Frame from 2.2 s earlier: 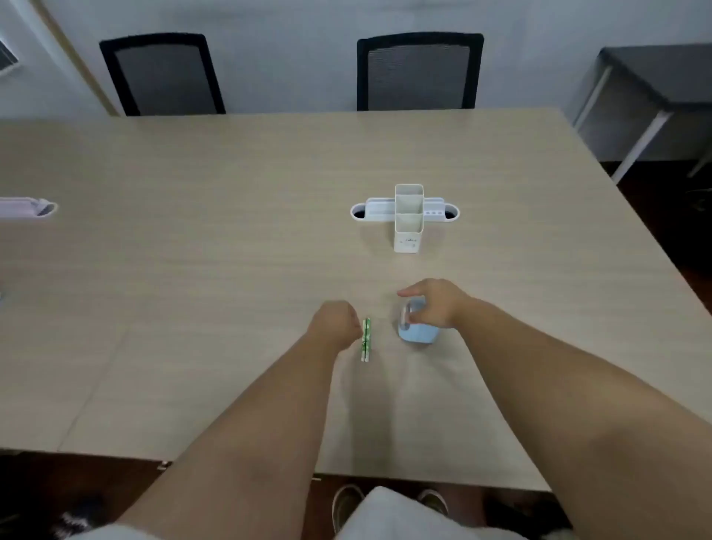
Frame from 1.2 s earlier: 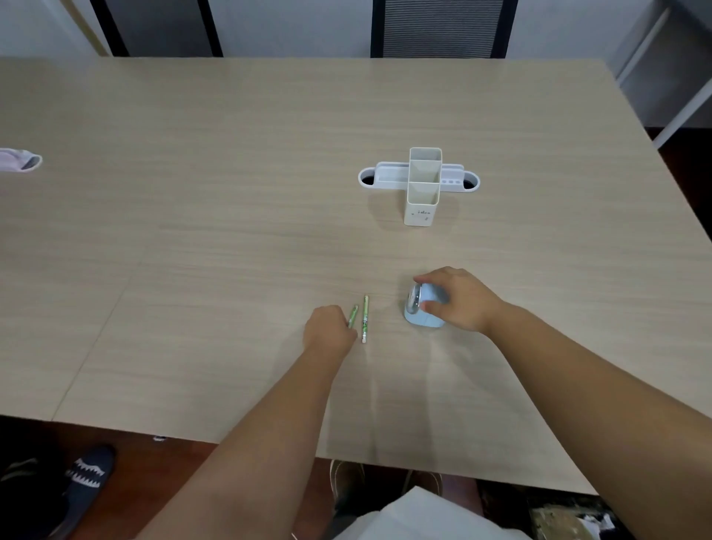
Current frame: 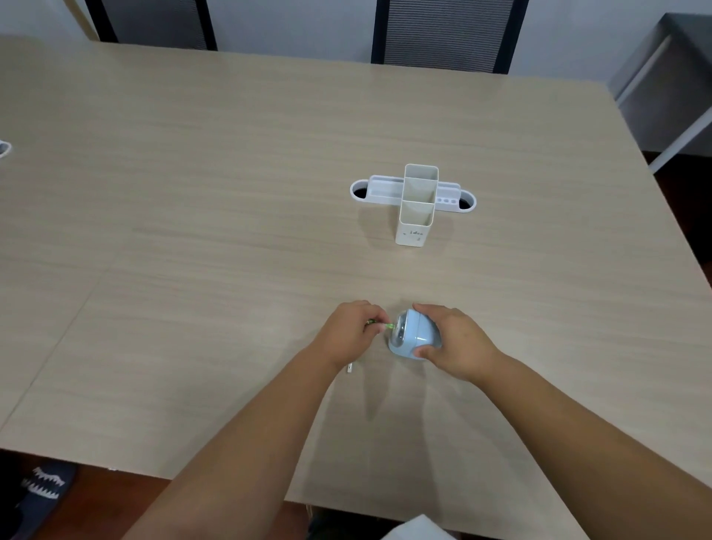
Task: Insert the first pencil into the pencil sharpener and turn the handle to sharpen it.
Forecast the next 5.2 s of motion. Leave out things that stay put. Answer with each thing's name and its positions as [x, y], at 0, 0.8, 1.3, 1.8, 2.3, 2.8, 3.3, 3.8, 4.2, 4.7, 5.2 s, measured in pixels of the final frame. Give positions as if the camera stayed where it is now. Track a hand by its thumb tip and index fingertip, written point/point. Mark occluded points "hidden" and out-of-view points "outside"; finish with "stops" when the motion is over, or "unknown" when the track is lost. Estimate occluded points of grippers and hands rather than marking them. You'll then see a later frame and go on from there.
light blue hand-crank pencil sharpener: [413, 334] [412, 336] [429, 337] stops
left hand: [379, 326]/[387, 323] [377, 330]/[377, 326] [436, 372]/[435, 300] [423, 364]/[423, 323] [420, 366]/[424, 325] [424, 361]/[426, 324] [427, 365]/[425, 326] [421, 367]/[423, 327] stops
right hand: [415, 349]/[416, 302] [415, 352]/[413, 300] [459, 350]/[454, 330] [459, 369]/[457, 367] [463, 343]/[462, 344] [456, 327]/[456, 333] [461, 376]/[462, 381] [462, 318]/[460, 320] [461, 314]/[458, 317] [457, 368]/[454, 372] [462, 349]/[461, 349]

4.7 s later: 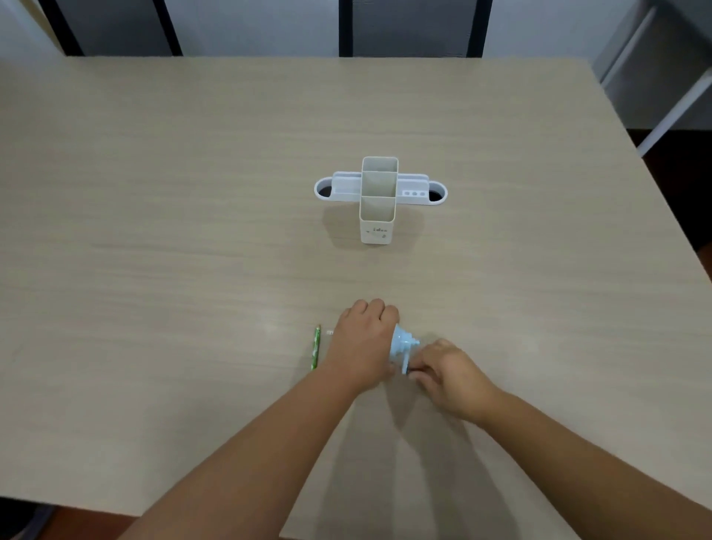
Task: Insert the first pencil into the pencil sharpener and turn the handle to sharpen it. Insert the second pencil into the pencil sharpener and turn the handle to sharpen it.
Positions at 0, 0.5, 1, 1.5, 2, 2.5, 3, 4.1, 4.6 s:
green patterned pencil: hidden hidden hidden hidden hidden hidden hidden [341, 337] [284, 335]
light blue hand-crank pencil sharpener: [393, 343] [393, 344] [393, 342] [394, 342] [394, 341] [394, 342] [394, 342] [372, 342] [371, 342]
left hand: [386, 376]/[386, 332] [382, 374]/[385, 331] [386, 370]/[387, 330] [389, 371]/[388, 328] [385, 366]/[386, 327] [386, 364]/[386, 327] [387, 367]/[385, 329] [344, 336]/[347, 328] [270, 347]/[271, 344]
right hand: [420, 375]/[416, 379] [420, 354]/[419, 354] [423, 328]/[421, 332] [424, 350]/[426, 354] [420, 383]/[423, 385] [422, 314]/[423, 316] [422, 314]/[423, 315] [374, 351]/[365, 316] [372, 349]/[366, 315]

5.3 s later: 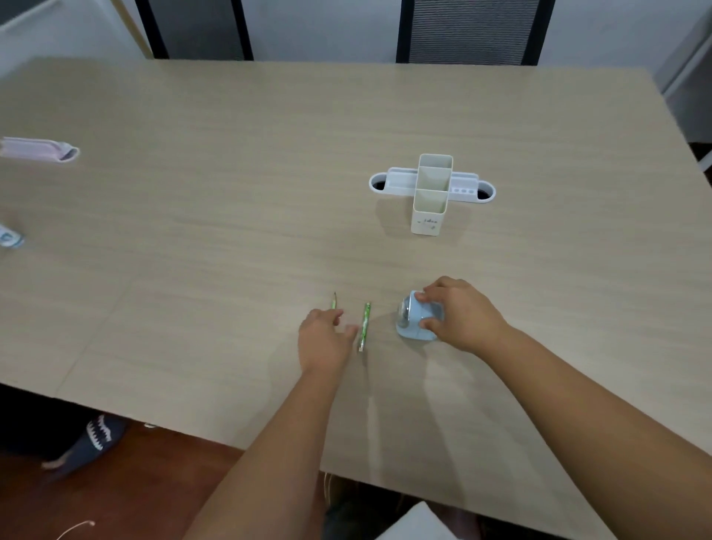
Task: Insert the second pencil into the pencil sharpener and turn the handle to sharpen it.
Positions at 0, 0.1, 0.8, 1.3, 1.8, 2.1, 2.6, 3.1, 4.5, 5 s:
green patterned pencil: [365, 326] [366, 319] [381, 306] [392, 309] [394, 310] [390, 304] stops
light blue hand-crank pencil sharpener: [418, 316] [418, 317] [420, 316] [420, 315] [421, 316] [424, 318] [435, 320] stops
left hand: [353, 325]/[341, 313] [375, 332]/[364, 318] [361, 309]/[372, 302] [388, 311]/[393, 305] [388, 310]/[387, 310] [408, 344]/[398, 278] [423, 343]/[431, 299] [419, 341]/[427, 305] stops
right hand: [421, 322]/[418, 294] [421, 323]/[418, 295] [424, 322]/[419, 291] [421, 321]/[418, 291] [421, 323]/[419, 292] [420, 326]/[419, 288] [462, 347]/[454, 339] [461, 315]/[462, 319] [470, 299]/[469, 301] [465, 327]/[465, 331]

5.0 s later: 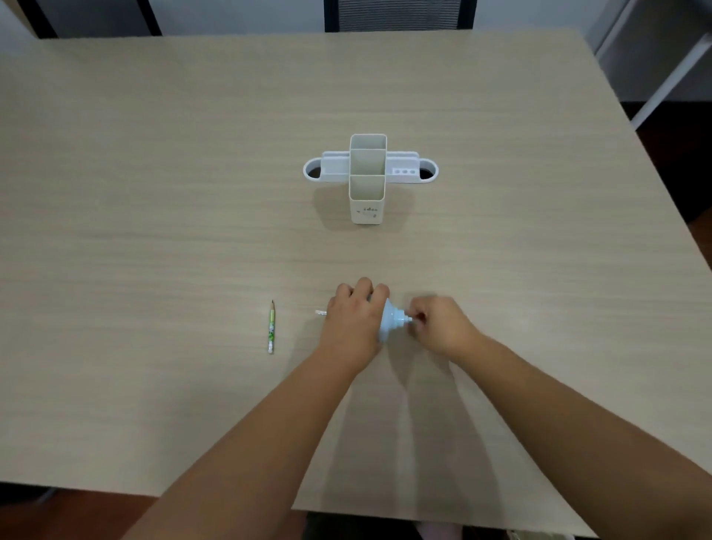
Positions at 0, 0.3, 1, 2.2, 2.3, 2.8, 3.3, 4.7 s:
left hand: [369, 347]/[376, 305] [368, 350]/[375, 305] [366, 345]/[376, 304] [365, 351]/[374, 306] [366, 348]/[374, 304] [368, 345]/[375, 304] [368, 345]/[377, 304] [386, 353]/[369, 274]
right hand: [413, 324]/[413, 328] [411, 292]/[411, 296] [412, 305]/[415, 308] [411, 307]/[413, 307] [411, 290]/[411, 294] [418, 344]/[422, 352] [415, 347]/[419, 352] [413, 306]/[408, 274]

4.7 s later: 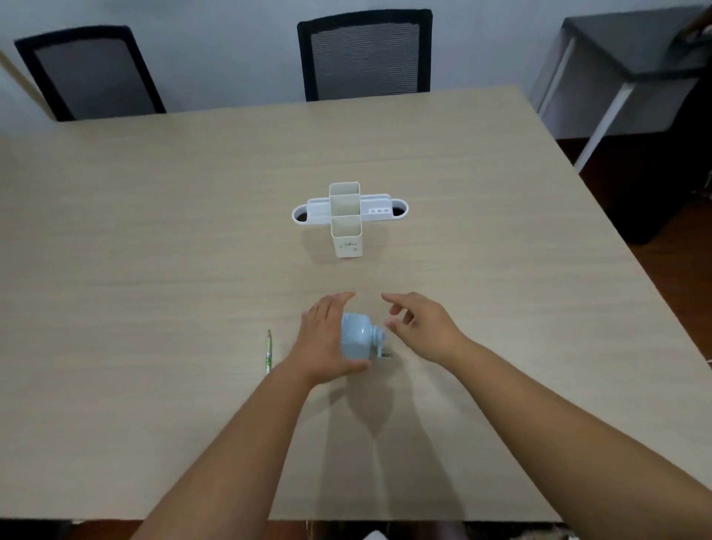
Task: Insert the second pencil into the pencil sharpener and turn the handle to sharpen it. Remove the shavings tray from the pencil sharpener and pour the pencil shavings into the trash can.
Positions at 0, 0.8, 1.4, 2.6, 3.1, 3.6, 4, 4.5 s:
green patterned pencil: hidden [317, 337] [275, 355] stops
translucent blue shavings tray: hidden hidden hidden hidden hidden [379, 346] [417, 355] [531, 425]
left hand: [368, 363]/[350, 297] [309, 341]/[308, 338] [286, 369]/[264, 371] [339, 328]/[336, 306] [360, 324]/[359, 309] [360, 323]/[359, 308] [368, 327]/[367, 309] [513, 432]/[524, 387]
right hand: [388, 321]/[383, 294] [352, 342]/[346, 321] [354, 342]/[352, 325] [369, 339]/[371, 319] [377, 368]/[375, 355] [373, 363]/[370, 335] [426, 384]/[426, 341] [559, 448]/[554, 415]

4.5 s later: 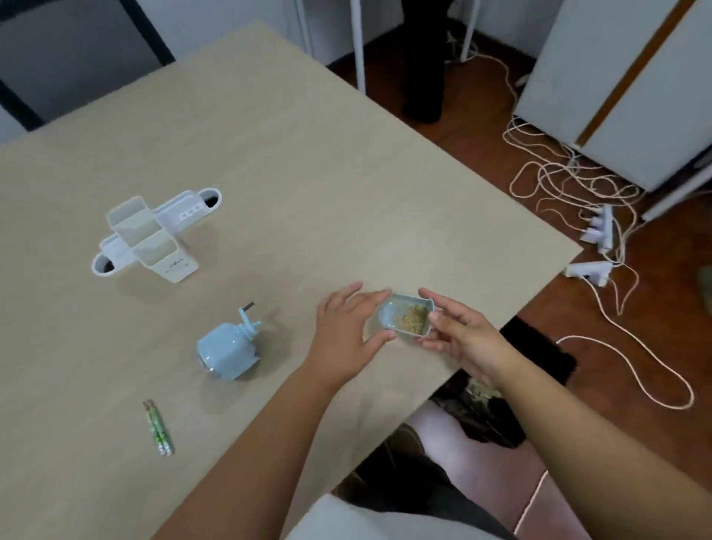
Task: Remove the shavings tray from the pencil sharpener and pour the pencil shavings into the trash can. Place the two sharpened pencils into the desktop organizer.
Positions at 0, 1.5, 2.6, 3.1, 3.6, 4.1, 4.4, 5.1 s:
translucent blue shavings tray: [406, 315] [561, 370] [559, 373] [569, 370] [572, 364] [556, 291] [409, 269] [265, 333]
left hand: [396, 330]/[387, 290] [490, 344]/[487, 306] [491, 345]/[487, 306] [493, 346]/[488, 306] [493, 345]/[488, 306] [429, 321]/[419, 293] [316, 316]/[308, 293] [235, 355]/[225, 331]
right hand: [429, 318]/[418, 295] [558, 386]/[564, 369] [552, 391]/[558, 376] [561, 392]/[563, 374] [561, 381]/[570, 365] [580, 297]/[580, 288] [426, 261]/[423, 256] [274, 323]/[274, 320]

